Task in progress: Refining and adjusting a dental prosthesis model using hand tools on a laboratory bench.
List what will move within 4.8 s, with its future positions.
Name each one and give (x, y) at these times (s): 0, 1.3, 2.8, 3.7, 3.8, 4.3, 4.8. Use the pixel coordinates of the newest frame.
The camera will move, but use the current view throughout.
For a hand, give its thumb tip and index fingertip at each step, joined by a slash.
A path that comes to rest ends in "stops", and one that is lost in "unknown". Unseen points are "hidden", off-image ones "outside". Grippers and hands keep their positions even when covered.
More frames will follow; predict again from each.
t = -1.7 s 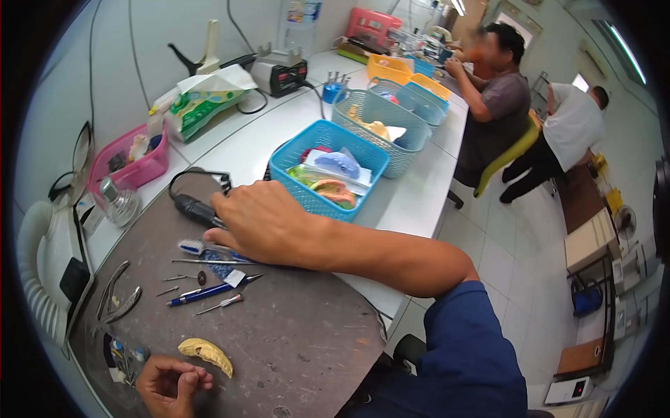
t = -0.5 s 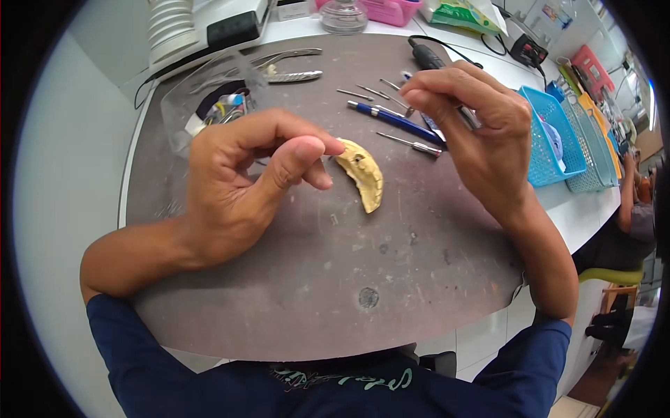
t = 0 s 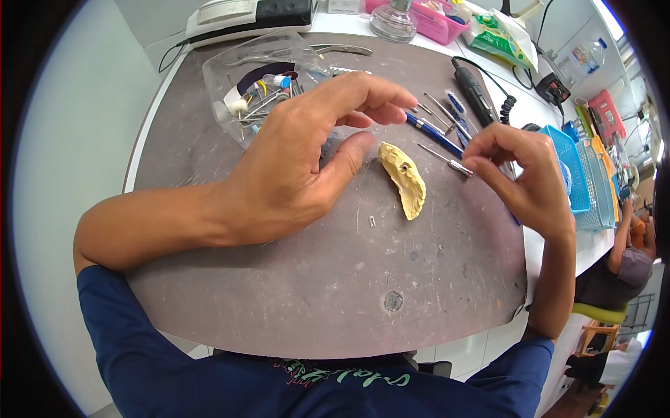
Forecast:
yellow plaster dental model: (405, 179) (405, 179) (404, 211) (417, 210) (417, 213) (409, 218) (418, 217)
small tooth-coloured dental crown: hidden (463, 190) (419, 208) (416, 206) (416, 208) (413, 211) (410, 214)
left hand: (361, 139)/(408, 106) (365, 183)/(412, 140) (394, 225)/(400, 192) (391, 229)/(401, 194) (391, 230)/(402, 192) (392, 231)/(403, 194) (387, 238)/(409, 199)
right hand: (470, 162)/(474, 158) (473, 197)/(479, 189) (429, 221)/(430, 210) (422, 225)/(424, 187) (423, 227)/(423, 194) (419, 228)/(424, 203) (449, 200)/(461, 178)

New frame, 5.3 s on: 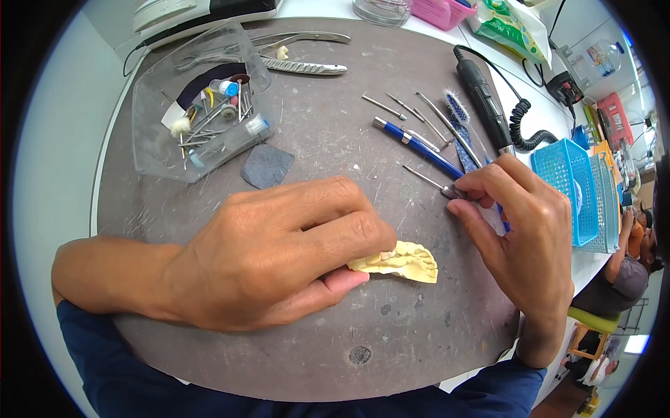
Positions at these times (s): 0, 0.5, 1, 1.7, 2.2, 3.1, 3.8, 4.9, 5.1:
yellow plaster dental model: (398, 262) (384, 270) stops
small metal screwdriver with red ring: (440, 187) (442, 210) (424, 233) (425, 237) (422, 238) (427, 198) (446, 173) hidden hidden
small tooth-coloured dental crown: (386, 256) (385, 277) (385, 277) (385, 277) (385, 277) (385, 277) hidden hidden hidden
left hand: (356, 277)/(378, 240) (357, 227)/(372, 181) (352, 235)/(357, 224) (345, 239)/(344, 238) (338, 232)/(355, 228) (365, 223)/(400, 156) (331, 231)/(317, 233) (245, 212)/(256, 189) (240, 343)/(273, 290)
right hand: (464, 206)/(473, 188) (462, 223)/(465, 211) (446, 249)/(453, 236) (438, 249)/(449, 232) (435, 246)/(445, 231) (442, 213)/(456, 208) (458, 189)/(477, 193) (455, 180)/(477, 189) (441, 171)/(462, 175)

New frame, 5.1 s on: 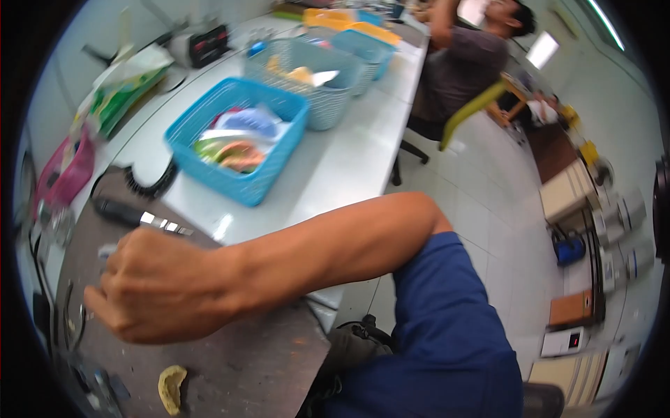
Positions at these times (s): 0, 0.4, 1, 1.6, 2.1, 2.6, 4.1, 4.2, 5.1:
yellow plaster dental model: (171, 388) (171, 388) (172, 386) (151, 372) (149, 373) (144, 364) (148, 374) (150, 375) (160, 383)
small metal screwdriver with red ring: hidden hidden (124, 273) (142, 298) (147, 307) (148, 320) (140, 345) (141, 349) (142, 365)
small tooth-coloured dental crown: hidden hidden (163, 388) (149, 378) (139, 371) (135, 363) (138, 371) (139, 373) (148, 382)
left hand: outside (228, 412)/(148, 375) (180, 388)/(143, 362) (156, 388)/(140, 369) (159, 387)/(120, 350) (150, 384)/(125, 355) (162, 392)/(132, 368) (163, 393)/(134, 368) (170, 398)/(145, 377)
right hand: (130, 308)/(135, 296) (125, 251)/(122, 243) (127, 276)/(118, 262) (147, 298)/(137, 289) (152, 297)/(139, 298) (156, 302)/(134, 312) (150, 318)/(112, 328) (152, 322)/(113, 333) (151, 340)/(114, 351)

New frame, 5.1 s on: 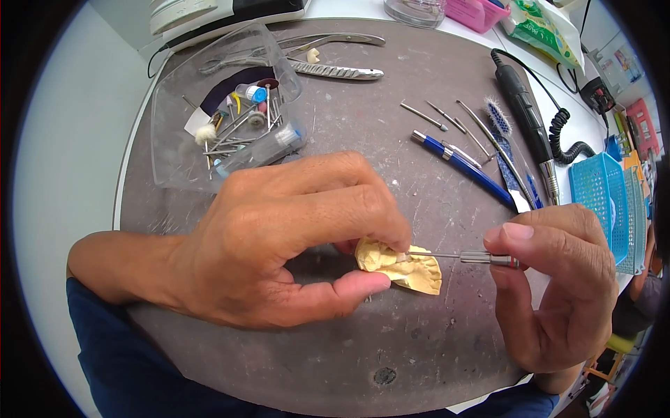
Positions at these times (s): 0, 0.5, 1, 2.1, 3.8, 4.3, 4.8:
yellow plaster dental model: (400, 268) (400, 269) (402, 271) (403, 277) (414, 267) (415, 269) (413, 263)
small metal screwdriver with red ring: (463, 257) (464, 265) (465, 268) (456, 280) (458, 295) (451, 301) (450, 293)
small tooth-coloured dental crown: (401, 256) (402, 259) (403, 262) hidden (407, 274) (406, 278) (401, 268)
left hand: (369, 281)/(394, 242) (371, 285)/(396, 242) (374, 289)/(398, 244) (374, 292)/(396, 257) (374, 293)/(384, 284) (375, 294)/(383, 296) (373, 288)/(378, 289)
right hand: (506, 258)/(508, 228) (500, 267)/(507, 231) (493, 273)/(505, 231) (440, 291)/(473, 269) (423, 317)/(478, 272) (424, 317)/(470, 296) (436, 306)/(472, 281)

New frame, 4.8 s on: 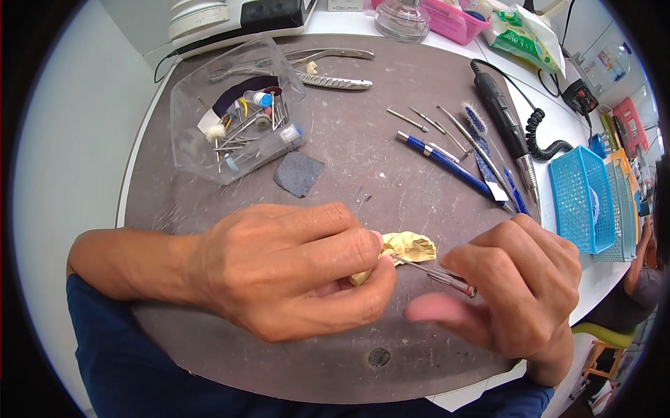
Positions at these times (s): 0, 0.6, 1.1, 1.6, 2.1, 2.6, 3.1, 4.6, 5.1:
small metal screwdriver with red ring: (434, 274) (441, 264) (430, 243) (441, 227) (445, 243) (441, 249) (481, 237) (437, 263) (449, 253)
small tooth-coloured dental crown: (388, 254) (391, 252) (392, 246) (394, 241) (395, 236) (390, 238) (392, 241) (393, 247) (389, 246)
left hand: (363, 275)/(368, 271) (366, 272)/(372, 268) (368, 252)/(387, 232) (365, 251)/(384, 234) (363, 254)/(380, 244) (359, 255)/(378, 245) (356, 260)/(374, 247) (365, 263)/(380, 254) (363, 265)/(375, 254)
right hand: (423, 289)/(453, 259) (417, 283)/(471, 266) (420, 275)/(452, 227) (420, 255)/(453, 222) (451, 245)/(471, 235) (429, 262)/(464, 231) (459, 249)/(492, 231) (419, 280)/(469, 238) (440, 268)/(480, 247)

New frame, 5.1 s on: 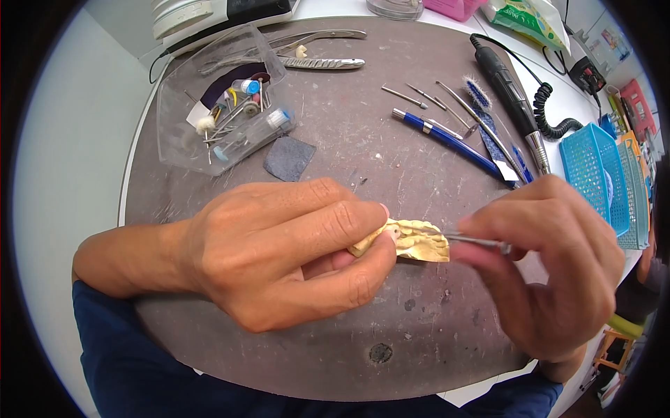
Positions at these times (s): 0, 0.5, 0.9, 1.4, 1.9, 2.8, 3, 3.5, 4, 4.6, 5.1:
yellow plaster dental model: (405, 238) (410, 243) (410, 243) (408, 242) (407, 242) (412, 244) (416, 245) (409, 240) (410, 277) (408, 290) (402, 278)
small metal screwdriver with red ring: (459, 238) (454, 246) (447, 250) (441, 251) (434, 253) (451, 259) (454, 260) (478, 217) (461, 197) (493, 172) (535, 257)
small tooth-coloured dental crown: (393, 232) (400, 237) (400, 239) (398, 239) (396, 238) (400, 245) (402, 246) (392, 244) hidden hidden (406, 282)
left hand: (364, 254)/(376, 241) (369, 249)/(379, 249) (365, 250)/(377, 254) (363, 249)/(377, 253) (362, 249)/(376, 252) (365, 256)/(377, 260) (374, 262)/(379, 261) (378, 270)/(373, 254) (381, 283)/(397, 259) (385, 300)/(397, 285) (393, 290)/(402, 274)
right hand: (448, 256)/(493, 231) (477, 257)/(480, 237) (458, 266)/(466, 241) unknown

